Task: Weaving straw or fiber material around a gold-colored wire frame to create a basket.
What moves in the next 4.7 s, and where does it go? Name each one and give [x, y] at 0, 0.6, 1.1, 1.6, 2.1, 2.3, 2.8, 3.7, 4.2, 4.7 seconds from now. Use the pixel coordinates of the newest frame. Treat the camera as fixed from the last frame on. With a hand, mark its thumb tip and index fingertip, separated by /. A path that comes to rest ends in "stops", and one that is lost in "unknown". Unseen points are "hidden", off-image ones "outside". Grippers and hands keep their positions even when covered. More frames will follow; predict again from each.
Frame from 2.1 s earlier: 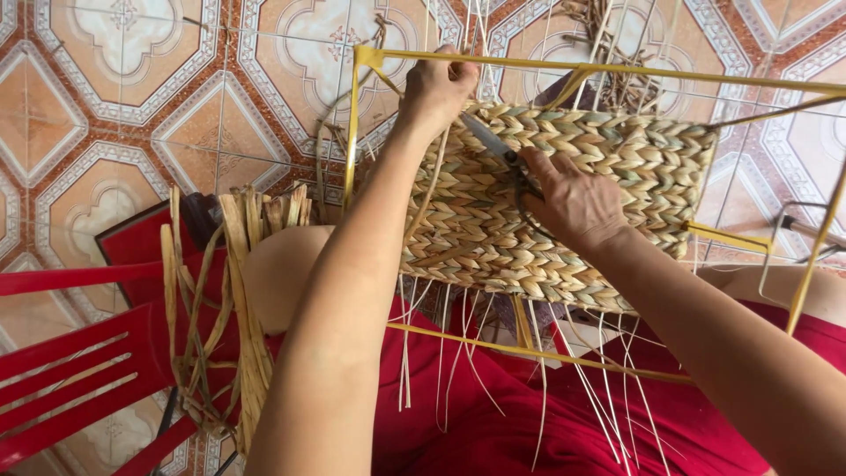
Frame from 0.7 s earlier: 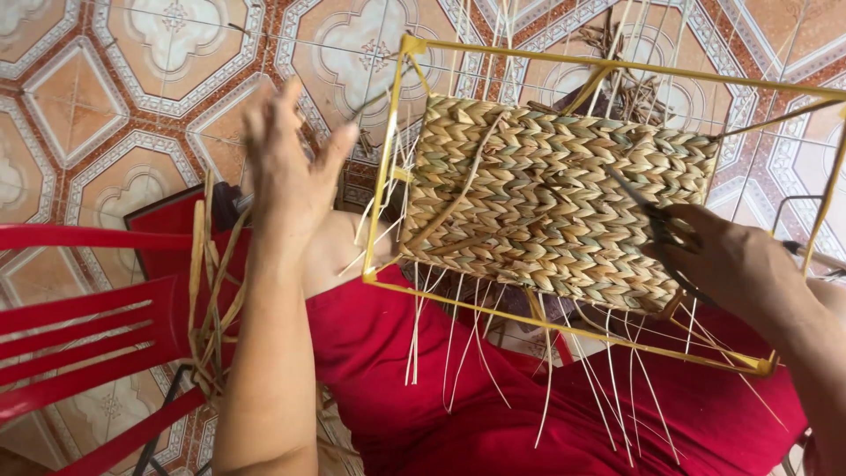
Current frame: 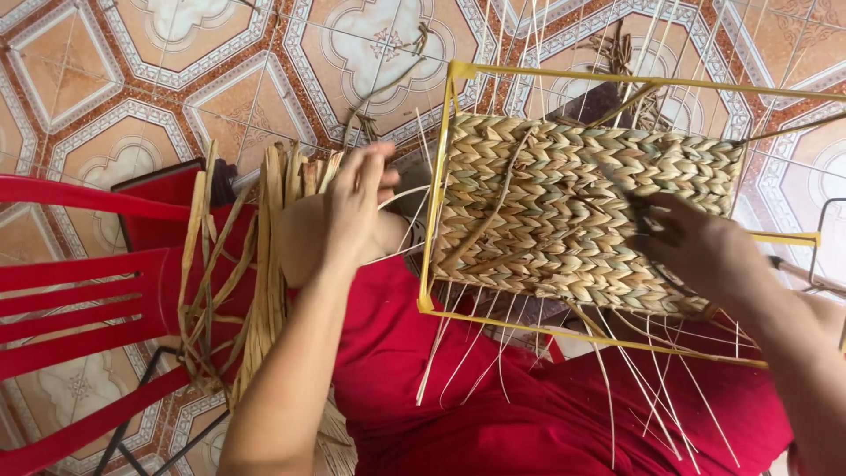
black-handled metal scissors: [637, 202] [559, 175] [553, 167] [545, 163] [544, 163] [543, 160] [586, 265] [525, 270] [509, 269] [596, 273]
woven straw basket on gold wire frame: [584, 214] [586, 203] [586, 201] [585, 199] [583, 201] [587, 200] [601, 197] [599, 201] stops
long tan straw strand: [498, 205] [498, 205] [498, 205] [498, 205] [498, 205] [498, 205] [498, 205] [511, 178] [511, 176] [545, 221]
left hand: [382, 156]/[399, 147] [492, 138]/[490, 126] [496, 132]/[492, 134] [502, 131]/[499, 133] [503, 129]/[501, 129] [502, 127]/[500, 129] [417, 153]/[414, 146] [477, 247]/[468, 241] [478, 248]/[470, 242] [502, 268]/[491, 238]
right hand: [631, 243]/[646, 212] [565, 219]/[573, 174] [563, 208]/[563, 156] [554, 205]/[556, 152] [550, 204]/[558, 151] [550, 204]/[557, 154] [609, 292]/[584, 241] [546, 299]/[521, 248] [535, 301]/[510, 254] [628, 306]/[605, 259]

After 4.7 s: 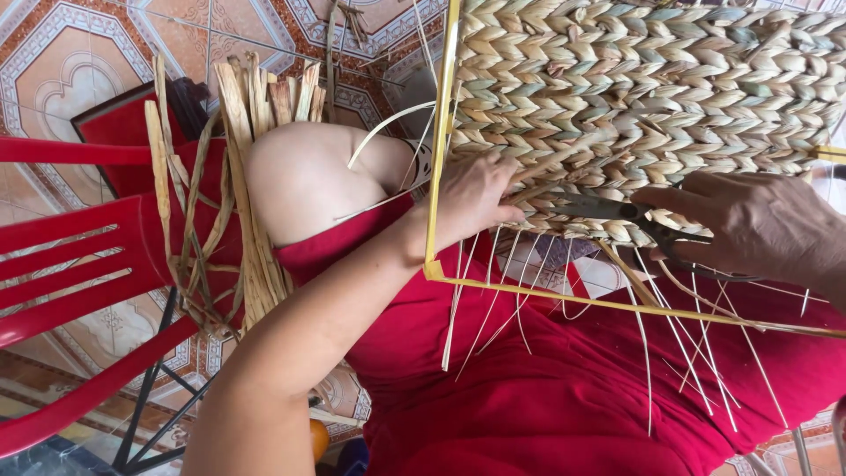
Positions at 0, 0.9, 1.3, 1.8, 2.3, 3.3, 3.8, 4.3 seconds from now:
black-handled metal scissors: [629, 212] [550, 216] [607, 202] [598, 193] [594, 190] [598, 189] [597, 188] [591, 186]
woven straw basket on gold wire frame: [634, 122] [642, 122] [645, 123] [649, 124] [651, 121] [652, 118] stops
long tan straw strand: [568, 151] [551, 116] [500, 78] [597, 113] [587, 101] [556, 76] [549, 73] [545, 70]
left hand: [516, 211]/[503, 175] [498, 194]/[489, 189] [494, 167]/[486, 147] [513, 170]/[506, 158] [519, 163]/[505, 156] [527, 162]/[516, 160] [524, 157]/[515, 156] [520, 159]/[511, 155]
right hand: [667, 249]/[641, 195] [585, 247]/[549, 195] [643, 238]/[614, 187] [628, 228]/[603, 170] [627, 229]/[593, 176] [623, 228]/[590, 174] [622, 229]/[589, 174] [617, 228]/[582, 172]

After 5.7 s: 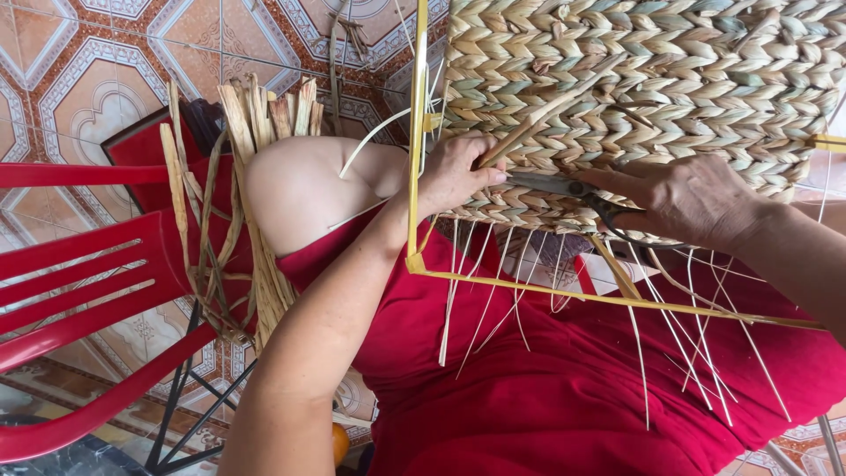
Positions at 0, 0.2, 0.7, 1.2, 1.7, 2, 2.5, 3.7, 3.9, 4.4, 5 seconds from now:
black-handled metal scissors: [578, 189] [582, 192] [620, 181] [612, 181] [606, 183] [622, 168] [610, 211] [591, 134] [568, 135] [563, 133] [558, 131]
woven straw basket on gold wire frame: [629, 115] [630, 115] [631, 122] [627, 123] [629, 131] [629, 131] [629, 131] [611, 137] [615, 139] [620, 135] [630, 126]
long tan straw strand: [549, 107] [487, 64] [579, 117] [577, 112] [526, 95] [344, 173] hidden hidden hidden hidden hidden
left hand: [501, 177]/[491, 170] [497, 153]/[489, 150] [519, 169]/[512, 141] [529, 159]/[521, 147] [499, 159]/[484, 164] [301, 209]/[294, 209] [504, 80]/[536, 64] [512, 94]/[513, 97] [513, 85]/[514, 91] [531, 61]/[540, 62] [405, 59]/[397, 42]
right hand: [607, 229]/[569, 173] [618, 229]/[584, 176] [650, 222]/[625, 162] [638, 222]/[612, 163] [636, 224]/[612, 168] [650, 211]/[639, 155] [624, 244]/[624, 197] [603, 186]/[609, 120] [581, 181]/[581, 117] [575, 183]/[572, 121] [564, 176]/[553, 119]

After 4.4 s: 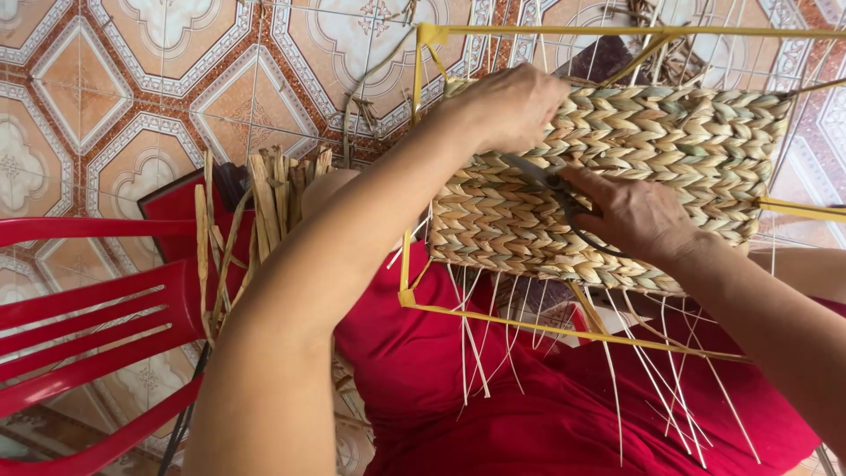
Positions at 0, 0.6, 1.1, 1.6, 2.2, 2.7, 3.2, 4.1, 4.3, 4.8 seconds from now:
black-handled metal scissors: [554, 181] [548, 180] [546, 180] [575, 171] [576, 175] [575, 179] [568, 174] [697, 188] [687, 206] [595, 160]
woven straw basket on gold wire frame: [603, 185] [611, 177] [617, 174] [596, 181] [605, 186] [605, 182] [602, 183] [599, 190] [601, 184] [602, 180]
left hand: [521, 121]/[529, 123] [415, 118]/[409, 104] [453, 115]/[457, 118] [380, 77]/[378, 83] [522, 110]/[518, 124] [510, 121]/[514, 129] [506, 132]/[507, 130] [508, 124]/[515, 117] [530, 101]/[525, 90] [487, 73]/[488, 84]
right hand: [566, 226]/[562, 171] [554, 220]/[544, 170] [554, 205]/[553, 163] [586, 207]/[584, 155] [584, 214]/[582, 162] [583, 214]/[580, 166] [580, 207]/[573, 161] [685, 236]/[705, 189] [687, 236]/[698, 195] [610, 197]/[610, 146]

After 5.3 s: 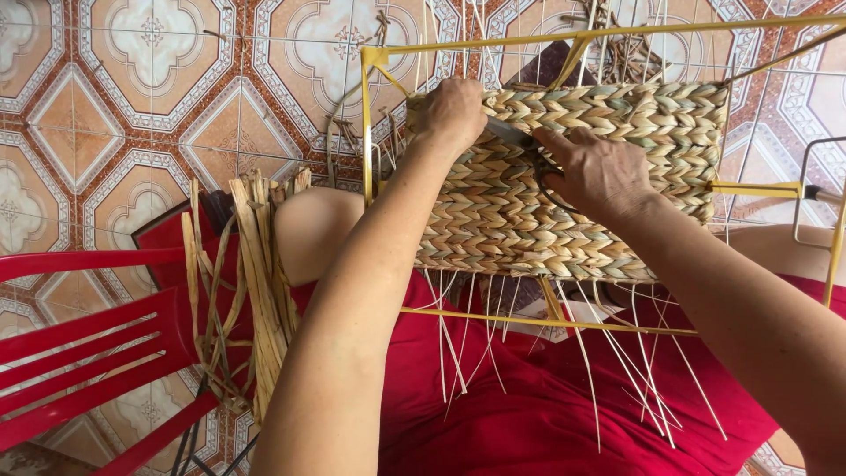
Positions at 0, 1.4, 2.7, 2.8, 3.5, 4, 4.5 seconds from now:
black-handled metal scissors: [531, 144] [556, 197] [596, 201] [597, 201] [594, 195] [578, 192] [670, 204]
left hand: [469, 114]/[467, 114] [502, 166]/[505, 176] [550, 161]/[546, 158] [552, 159]/[547, 157] [531, 142]/[529, 146] [534, 156]/[525, 169] [535, 143]/[535, 150]
right hand: [544, 181]/[540, 130] [568, 230]/[560, 183] [603, 238]/[605, 187] [604, 238]/[605, 189] [596, 219]/[592, 179] [589, 223]/[583, 180] [672, 257]/[690, 199]

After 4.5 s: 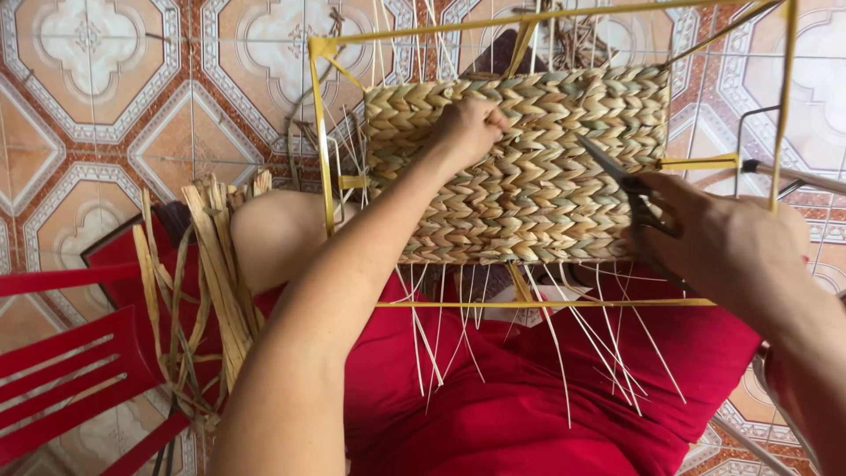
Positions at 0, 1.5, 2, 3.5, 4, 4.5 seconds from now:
black-handled metal scissors: [629, 182] [564, 214] [545, 219] [530, 206] [585, 210] [599, 209]
woven straw basket on gold wire frame: [516, 168] [528, 157] [537, 157] [528, 158] stops
left hand: [496, 130]/[496, 136] [507, 159]/[498, 160] [469, 169]/[463, 162] [457, 158]/[453, 154] [498, 139]/[490, 130] [523, 178]/[519, 173]
right hand: [634, 235]/[648, 177] [581, 247]/[566, 197] [558, 251]/[545, 199] [544, 239]/[542, 192] [595, 242]/[594, 198] [614, 245]/[614, 197]

